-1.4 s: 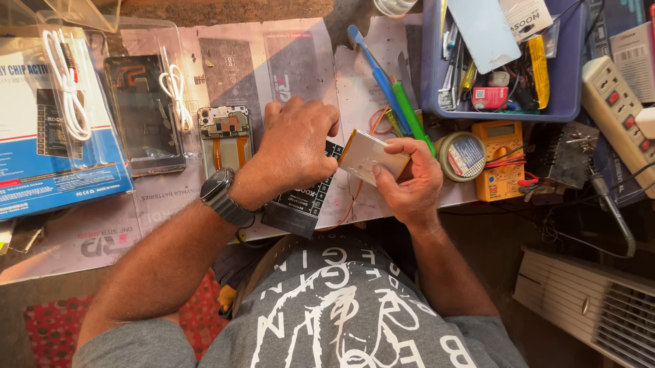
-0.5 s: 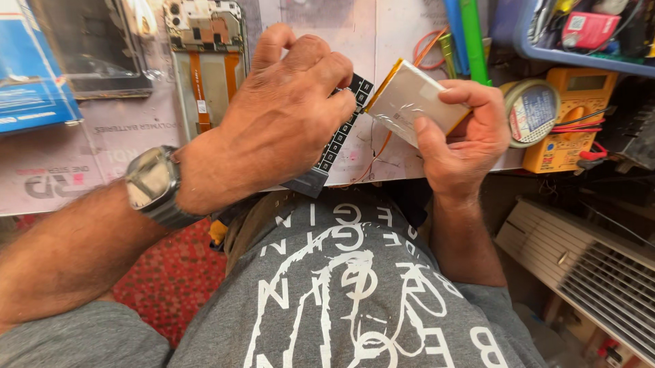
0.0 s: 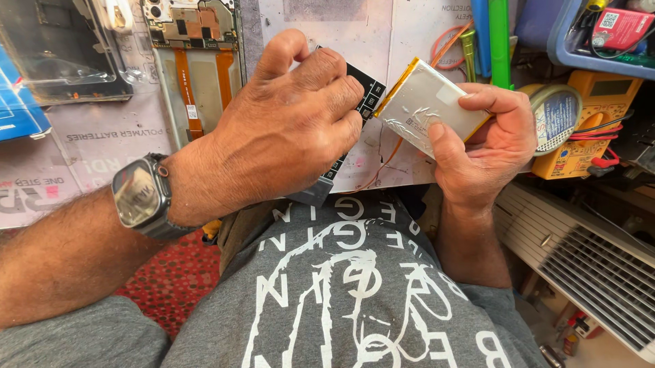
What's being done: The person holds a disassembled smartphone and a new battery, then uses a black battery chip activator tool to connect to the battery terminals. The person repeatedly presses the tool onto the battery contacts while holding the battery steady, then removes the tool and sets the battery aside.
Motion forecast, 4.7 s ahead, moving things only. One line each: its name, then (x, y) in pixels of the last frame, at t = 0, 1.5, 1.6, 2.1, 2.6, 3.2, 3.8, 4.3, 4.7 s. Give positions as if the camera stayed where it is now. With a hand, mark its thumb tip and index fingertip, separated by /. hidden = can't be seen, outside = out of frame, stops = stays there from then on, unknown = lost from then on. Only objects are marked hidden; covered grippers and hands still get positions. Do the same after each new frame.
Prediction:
black battery activator board: (343, 131) (336, 104) (336, 104) (337, 99) stops
left hand: (341, 133)/(327, 129) (346, 133)/(352, 105) (350, 127)/(349, 105) (343, 124)/(342, 104) (341, 124)/(338, 109) (349, 126)/(357, 96) (347, 127)/(355, 102) (345, 123)/(358, 100) (350, 121)/(355, 102)
right hand: (439, 123)/(469, 107) (435, 114)/(471, 93) (434, 113)/(471, 90) (438, 116)/(476, 97) (433, 114)/(471, 95) (429, 114)/(468, 94) (429, 116)/(468, 97) (430, 116)/(467, 97) (430, 116)/(469, 90)

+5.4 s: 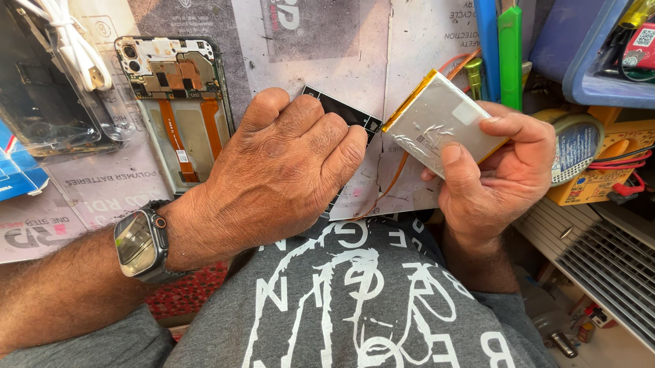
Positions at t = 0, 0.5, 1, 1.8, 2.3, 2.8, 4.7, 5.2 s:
silver phone battery with yellow edges: (443, 125) (443, 122) (441, 119) (447, 119) (466, 134) (480, 141) (441, 191) (443, 189)
black battery activator board: (335, 125) (335, 124) (335, 123) (344, 124) (340, 161) (341, 150) stops
left hand: (345, 158)/(358, 129) (343, 164)/(369, 128) (343, 161)/(366, 125) (340, 163)/(357, 135) (315, 163)/(306, 161) unknown
right hand: (453, 143)/(493, 126) (452, 141)/(495, 120) (453, 140)/(491, 123) (463, 142)/(499, 124) (481, 158)/(516, 141) (493, 162)/(531, 141) (463, 206)/(499, 192) (465, 206)/(502, 190)

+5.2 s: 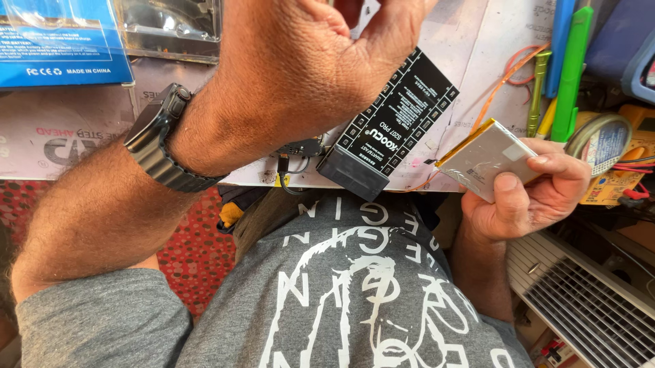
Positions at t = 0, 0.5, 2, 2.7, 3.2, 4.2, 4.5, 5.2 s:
silver phone battery with yellow edges: (489, 160) (489, 153) (519, 122) (593, 148) (527, 163) (502, 135) (494, 121) (477, 111)
black battery activator board: (390, 123) (390, 123) (401, 113) (441, 126) (403, 79) (402, 78) (414, 85) (418, 56)
right hand: (512, 174)/(545, 163) (507, 170)/(542, 156) (534, 137)/(568, 128) (605, 181)/(631, 163) (550, 181)/(570, 167) (523, 147)/(544, 128) (515, 135)/(542, 113) (494, 120)/(518, 106)

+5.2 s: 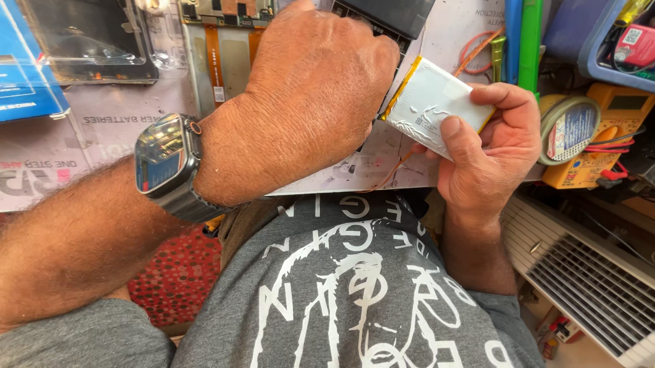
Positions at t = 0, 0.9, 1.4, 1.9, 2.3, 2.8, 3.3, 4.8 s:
left hand: (360, 105)/(361, 79) (369, 92)/(372, 76) (367, 93)/(370, 75) (369, 93)/(372, 74) (368, 94)/(372, 76) (371, 95)/(374, 72) stops
right hand: (453, 117)/(477, 100) (457, 118)/(484, 102) (458, 117)/(483, 101) (456, 116)/(482, 101) (453, 118)/(482, 103) (452, 117)/(481, 103) (447, 123)/(480, 103) (425, 134)/(474, 86)

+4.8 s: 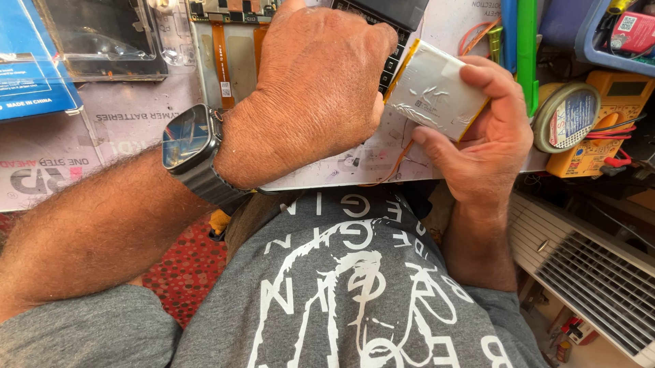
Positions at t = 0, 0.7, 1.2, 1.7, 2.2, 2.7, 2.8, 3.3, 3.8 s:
black battery activator board: (377, 43) (375, 53) (374, 53) (374, 55) stops
left hand: (367, 86)/(372, 63) (364, 89)/(367, 63) (369, 89)/(371, 62) (367, 89)/(368, 60) (359, 107)/(358, 100) (355, 113)/(359, 104) (355, 114)/(357, 106) (352, 112)/(362, 102) (357, 108)/(362, 99)
right hand: (422, 125)/(469, 76) (411, 128)/(459, 87) (416, 119)/(457, 82) (421, 115)/(454, 73) (432, 116)/(460, 76) stops

